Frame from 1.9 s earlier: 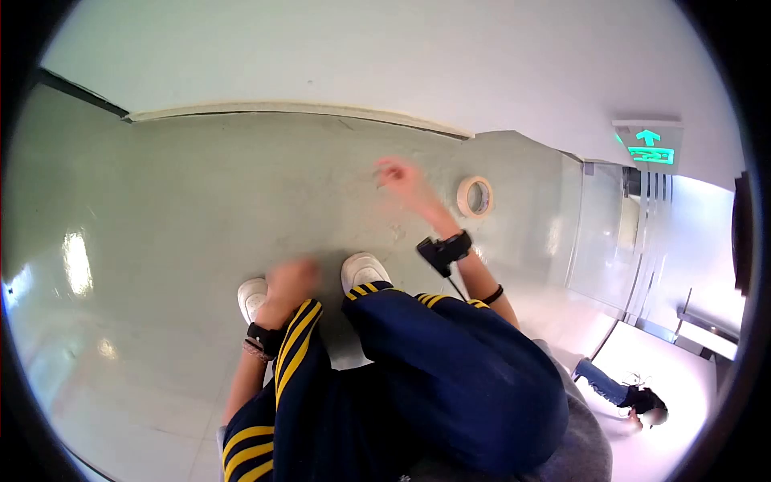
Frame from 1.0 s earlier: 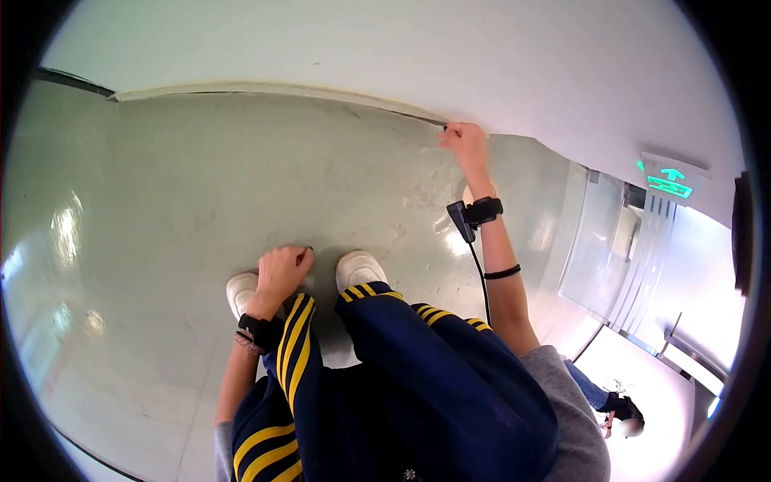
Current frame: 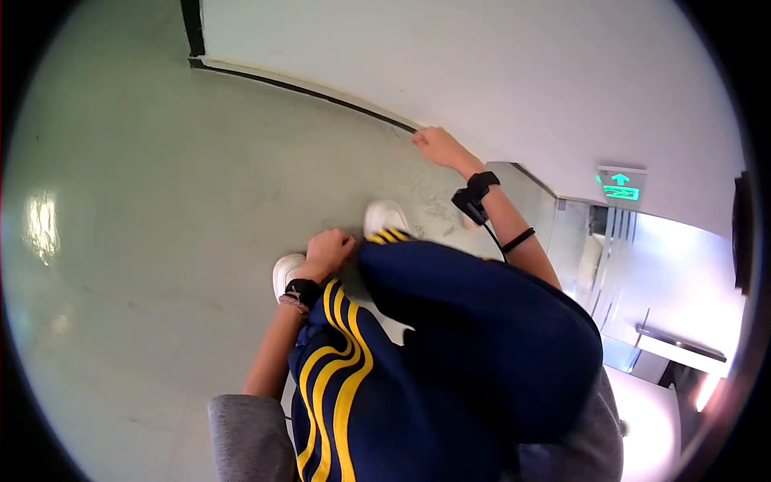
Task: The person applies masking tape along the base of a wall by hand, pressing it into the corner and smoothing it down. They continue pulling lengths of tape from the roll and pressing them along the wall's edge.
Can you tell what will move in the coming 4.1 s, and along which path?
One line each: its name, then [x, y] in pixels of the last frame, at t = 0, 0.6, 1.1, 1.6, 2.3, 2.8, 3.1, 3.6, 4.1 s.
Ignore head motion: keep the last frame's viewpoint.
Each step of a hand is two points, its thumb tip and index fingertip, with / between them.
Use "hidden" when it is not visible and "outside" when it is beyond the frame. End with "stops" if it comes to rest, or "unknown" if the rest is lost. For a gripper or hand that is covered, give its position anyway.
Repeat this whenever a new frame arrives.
left hand: [351, 235]/[344, 248] [330, 242]/[324, 248] [347, 237]/[344, 244] [397, 228]/[393, 230] [348, 239]/[345, 241] [385, 254]/[381, 255] [398, 257]/[394, 257] [334, 236]/[332, 240] [178, 170]/[178, 182]
right hand: [416, 137]/[419, 140] [447, 150]/[445, 136] [375, 111]/[369, 96] [298, 53]/[296, 56] [312, 88]/[283, 70] [309, 86]/[283, 65] [299, 86]/[269, 70] [308, 77]/[283, 60] [322, 61]/[308, 35]

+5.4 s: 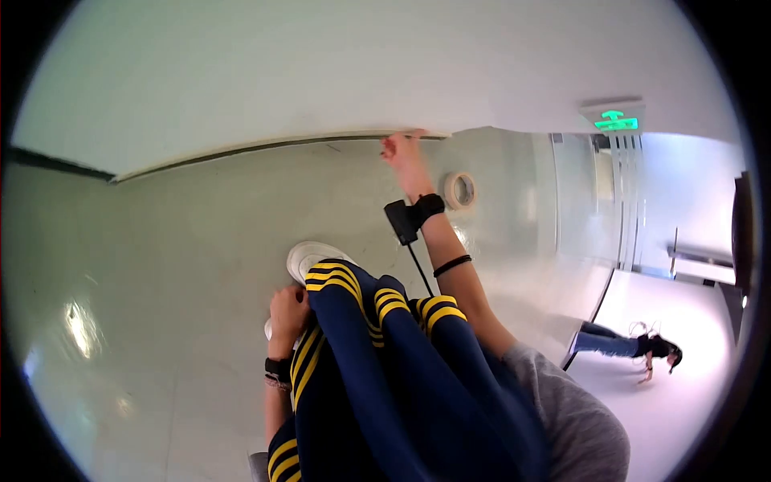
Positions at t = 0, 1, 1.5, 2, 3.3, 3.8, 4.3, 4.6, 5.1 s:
roll of beige masking tape: [459, 190] [464, 189] [320, 252] [252, 314] [256, 326] [262, 323] [272, 308] [273, 316] [273, 310]
left hand: [306, 287]/[302, 292] [313, 287]/[307, 291] [264, 270]/[256, 249] [255, 311]/[245, 309] [223, 345]/[205, 345] [244, 324]/[249, 315] [256, 323]/[250, 307] [268, 325]/[255, 314] [234, 337]/[227, 328]
right hand: [391, 131]/[420, 126] [464, 209]/[466, 198] [346, 245]/[340, 240] [285, 287]/[280, 278] [286, 305]/[284, 294] [298, 305]/[286, 297] [303, 299]/[291, 288] [298, 305]/[286, 293] [300, 304]/[283, 295]

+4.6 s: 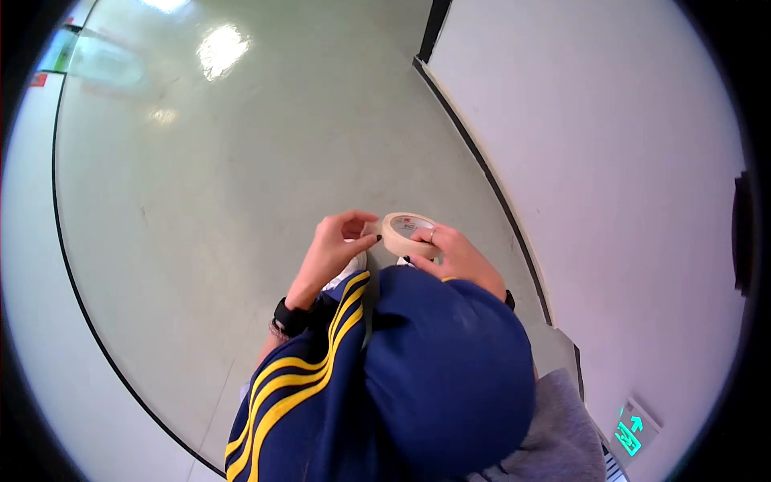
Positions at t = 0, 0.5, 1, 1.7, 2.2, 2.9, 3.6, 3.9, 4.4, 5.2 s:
roll of beige masking tape: [411, 235] [412, 226] [415, 216] [425, 203] [292, 117] [239, 73] [356, 35] [354, 49] [375, 54] outside
strip of beige masking tape: hidden hidden hidden hidden [224, 159] [201, 139] outside outside outside outside
left hand: [373, 232]/[376, 216] [364, 200]/[368, 191] [395, 235]/[391, 221] [328, 204]/[318, 196] [198, 181]/[191, 177] [165, 186]/[165, 184] outside outside outside outside
right hand: [412, 255]/[414, 240] [416, 257]/[415, 238] [413, 248]/[415, 231] [412, 216]/[432, 209] [314, 115]/[303, 102] [238, 80]/[229, 68] [362, 33]/[360, 21] [368, 44]/[369, 34] [377, 56]/[376, 51] outside

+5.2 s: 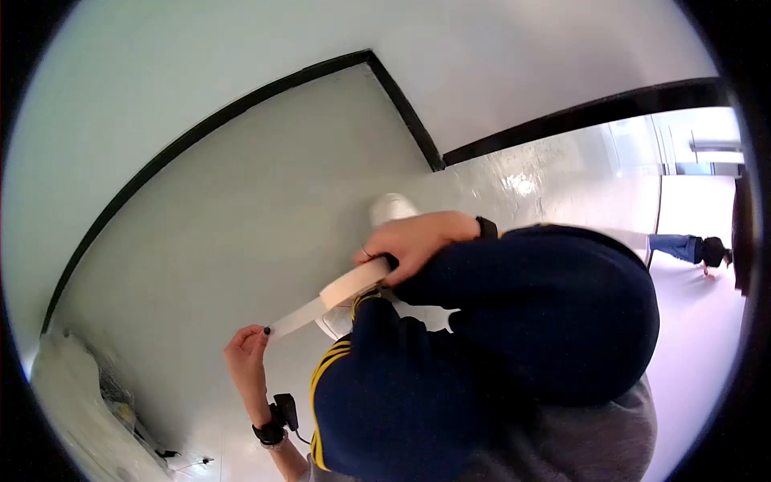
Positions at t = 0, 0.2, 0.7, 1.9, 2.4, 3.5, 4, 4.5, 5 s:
roll of beige masking tape: [355, 281] [318, 269] [251, 291] [425, 82] [394, 94] [466, 178] [451, 173] [448, 183] [444, 214]
strip of beige masking tape: [296, 318] [263, 298] [218, 331] [381, 64] [368, 61] [410, 93] [394, 91] [391, 93] [375, 95]
left hand: [263, 328]/[262, 328] [233, 316]/[230, 314] [195, 346]/[195, 348] [363, 44]/[361, 42] [348, 35]/[357, 29] [366, 29]/[371, 29] [356, 27]/[360, 23] [350, 35]/[358, 26] [330, 12]/[335, 9]
right hand: [386, 279]/[364, 269] [340, 277]/[318, 261] [273, 294]/[255, 289] [448, 87]/[432, 74] [390, 98]/[394, 92] [457, 163]/[462, 187] [437, 154]/[443, 177] [442, 178]/[443, 194] [440, 187]/[435, 202]

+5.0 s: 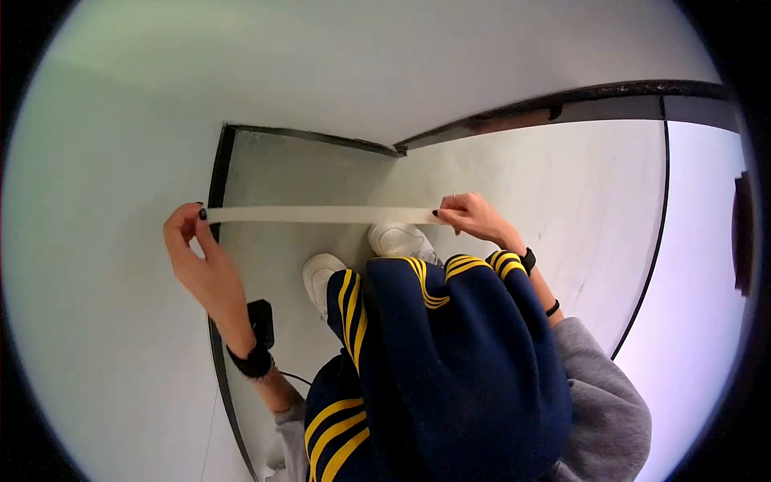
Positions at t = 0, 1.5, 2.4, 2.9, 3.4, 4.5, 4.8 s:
roll of beige masking tape: [459, 214] [467, 194] [488, 190] stops
strip of beige masking tape: [322, 214] [290, 306] [284, 265] [305, 178] [300, 153] [298, 149] [308, 151]
left hand: [198, 214]/[197, 204] [158, 363]/[156, 368] [117, 313]/[107, 301] [199, 167]/[197, 154] [202, 154]/[195, 134] [194, 166]/[193, 149] [197, 152]/[196, 144]
right hand: [441, 205]/[445, 214] [479, 186]/[473, 200] [455, 224]/[446, 214] [434, 195]/[427, 177] [418, 164]/[419, 158] [415, 157]/[423, 150] [417, 160]/[427, 144]

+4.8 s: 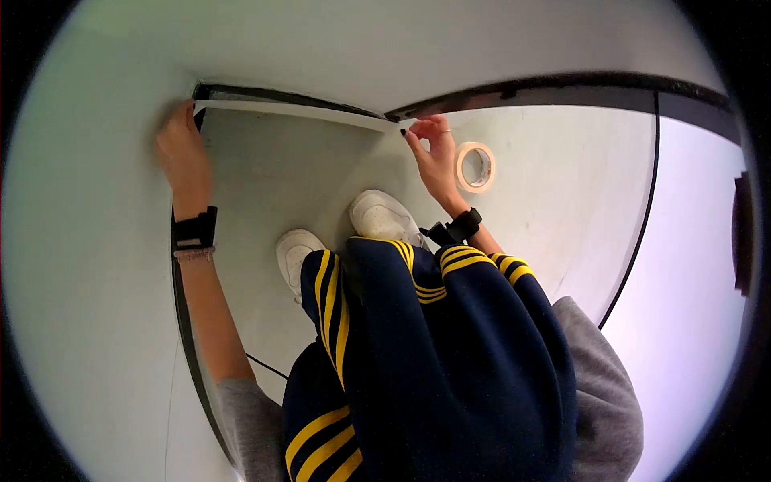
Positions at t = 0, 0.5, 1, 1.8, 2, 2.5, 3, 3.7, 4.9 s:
strip of beige masking tape: [301, 111] [311, 99] [312, 98] [314, 98] [313, 98] [300, 107] [311, 106] [310, 104] [298, 104]
left hand: [191, 106]/[189, 99] [198, 79]/[194, 77] [201, 77]/[196, 79] [196, 80]/[197, 76] [196, 82]/[197, 79] [197, 100]/[198, 94] [201, 90]/[202, 84] [196, 89]/[197, 87] [193, 94]/[193, 86]
right hand: [407, 129]/[419, 115] [409, 129]/[413, 126] [408, 127]/[415, 123] [412, 123]/[431, 120] [411, 124]/[431, 119] [422, 126]/[424, 123] [421, 141]/[422, 122] [386, 162]/[410, 120] [424, 148]/[395, 121]

